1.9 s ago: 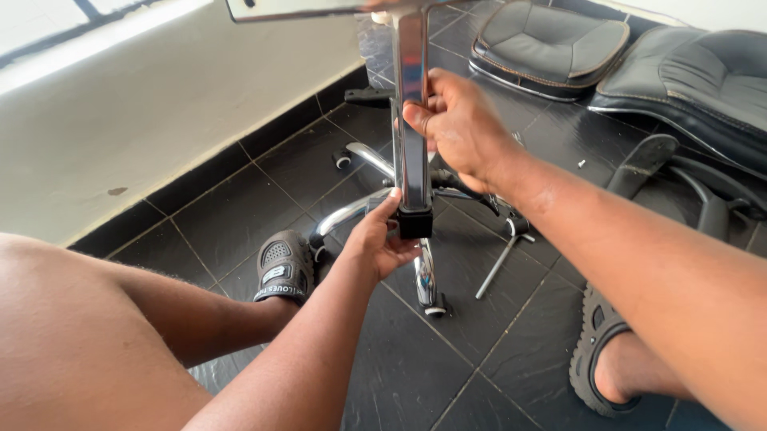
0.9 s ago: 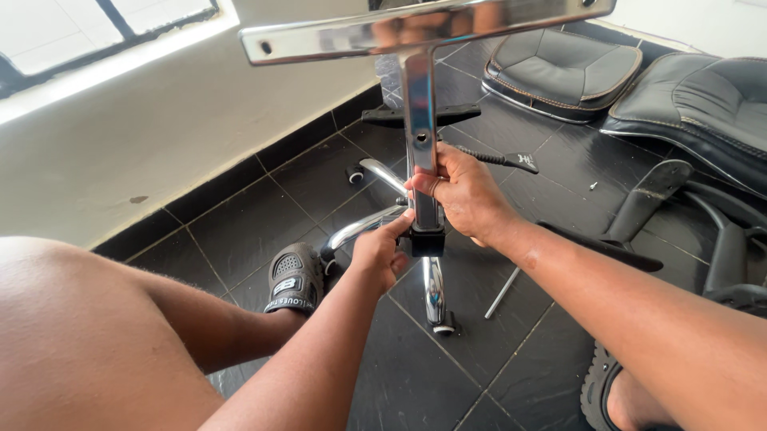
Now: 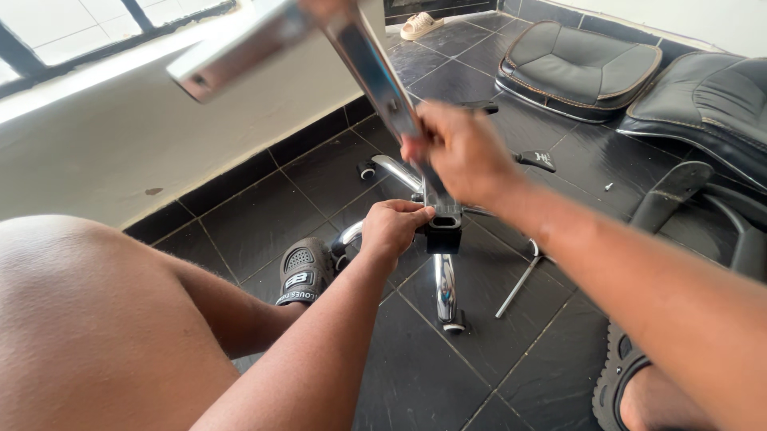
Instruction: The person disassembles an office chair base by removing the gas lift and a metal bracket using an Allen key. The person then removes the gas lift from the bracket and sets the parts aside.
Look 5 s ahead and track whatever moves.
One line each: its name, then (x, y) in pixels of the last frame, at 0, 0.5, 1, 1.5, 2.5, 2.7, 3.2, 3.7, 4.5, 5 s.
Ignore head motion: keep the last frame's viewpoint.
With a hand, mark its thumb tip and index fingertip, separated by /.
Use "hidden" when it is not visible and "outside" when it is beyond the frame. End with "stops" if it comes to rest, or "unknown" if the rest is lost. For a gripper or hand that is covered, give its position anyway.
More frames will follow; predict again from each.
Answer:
chrome T-shaped metal bracket: (378, 81) (526, 69) (569, 100) (487, 110) (448, 115) (468, 115) (487, 132) (468, 140) (490, 121) (511, 103)
left hand: (431, 212)/(423, 212) (399, 213)/(402, 222) (395, 218)/(398, 204) (392, 208)/(388, 214) (462, 139)/(458, 129) (470, 139)/(465, 133) (478, 145)/(492, 149) (459, 148)/(468, 137) (475, 148)/(494, 161) (480, 171)/(504, 183)
right hand: (410, 144)/(412, 142) (494, 140)/(494, 137) (520, 168)/(517, 162) (495, 176)/(488, 172) (461, 171)/(454, 178) (473, 159)/(463, 163) (491, 143)/(468, 157) (477, 163)/(454, 157) (501, 148)/(480, 141) (524, 131)/(498, 119)

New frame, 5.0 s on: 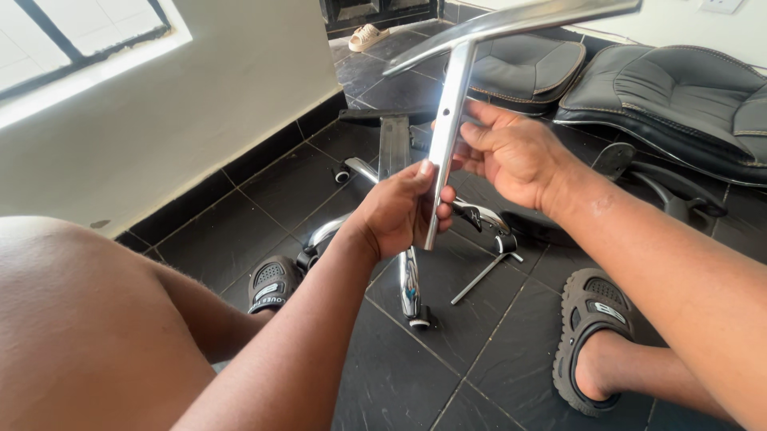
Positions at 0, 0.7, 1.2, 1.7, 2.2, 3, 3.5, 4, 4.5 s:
chrome T-shaped metal bracket: (452, 93) (464, 101) (461, 101) (478, 100) (483, 127) (475, 138) (525, 127) (531, 133) (519, 134)
wheeled chair base with black seat mechanism: (395, 165) (395, 165) (395, 165) (395, 165) (403, 162) (395, 136) (398, 120) stops
left hand: (431, 159)/(454, 168) (454, 175)/(462, 183) (448, 171)/(463, 176) (453, 163)/(446, 175) (419, 205)/(399, 190) (363, 195)/(333, 188) (351, 181)/(342, 201) (374, 198)/(377, 211) (381, 191)/(396, 219)
right hand: (465, 118)/(442, 109) (461, 129)/(454, 123) (471, 113)/(455, 118) (487, 110)/(473, 118) (488, 140)/(479, 143) (484, 149)/(474, 151) (525, 143)/(519, 145) (533, 145)/(527, 145) (523, 146)/(518, 146)

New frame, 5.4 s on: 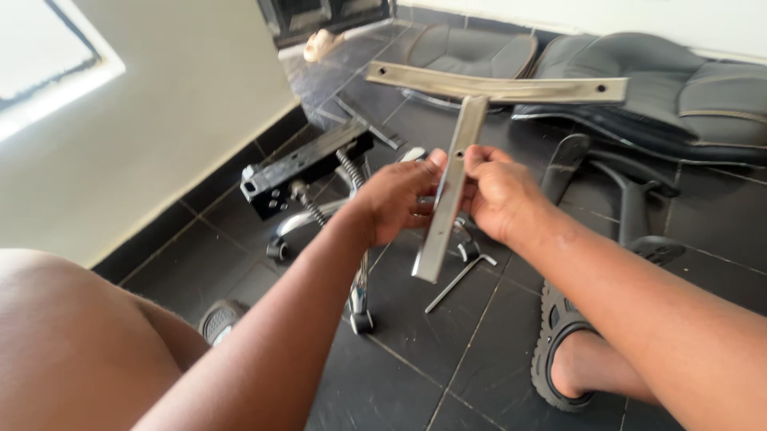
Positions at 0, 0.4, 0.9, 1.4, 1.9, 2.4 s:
chrome T-shaped metal bracket: (466, 136) (456, 124) (465, 117) (497, 132) (531, 80) (644, 128)
left hand: (433, 155)/(443, 173) (454, 180)/(462, 139) (466, 145)/(468, 126) (491, 170)/(493, 144) (536, 117)/(543, 98) (636, 126)/(652, 130)
right hand: (470, 147)/(462, 148) (465, 146)/(457, 145) (478, 131)/(465, 140) (492, 153)/(482, 154) (542, 106)/(527, 146) (695, 129)/(627, 190)

